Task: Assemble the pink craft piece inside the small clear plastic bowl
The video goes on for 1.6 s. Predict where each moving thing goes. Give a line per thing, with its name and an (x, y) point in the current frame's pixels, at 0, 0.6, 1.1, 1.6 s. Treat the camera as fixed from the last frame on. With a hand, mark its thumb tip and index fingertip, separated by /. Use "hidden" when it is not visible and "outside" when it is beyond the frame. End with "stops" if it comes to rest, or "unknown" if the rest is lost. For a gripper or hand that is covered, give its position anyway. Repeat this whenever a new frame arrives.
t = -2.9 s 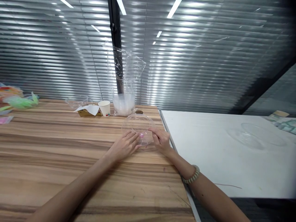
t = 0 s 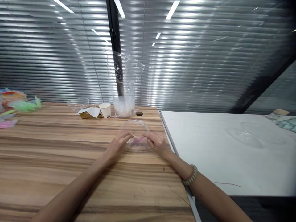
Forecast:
small clear plastic bowl with pink craft piece: (136, 136) (138, 134) (142, 128) (138, 133)
left hand: (128, 139)/(135, 139) (126, 138)/(135, 135) (132, 133)/(128, 131) (131, 139)/(137, 138)
right hand: (148, 138)/(142, 138) (151, 134)/(145, 134) (154, 131)/(147, 130) (151, 134)/(144, 133)

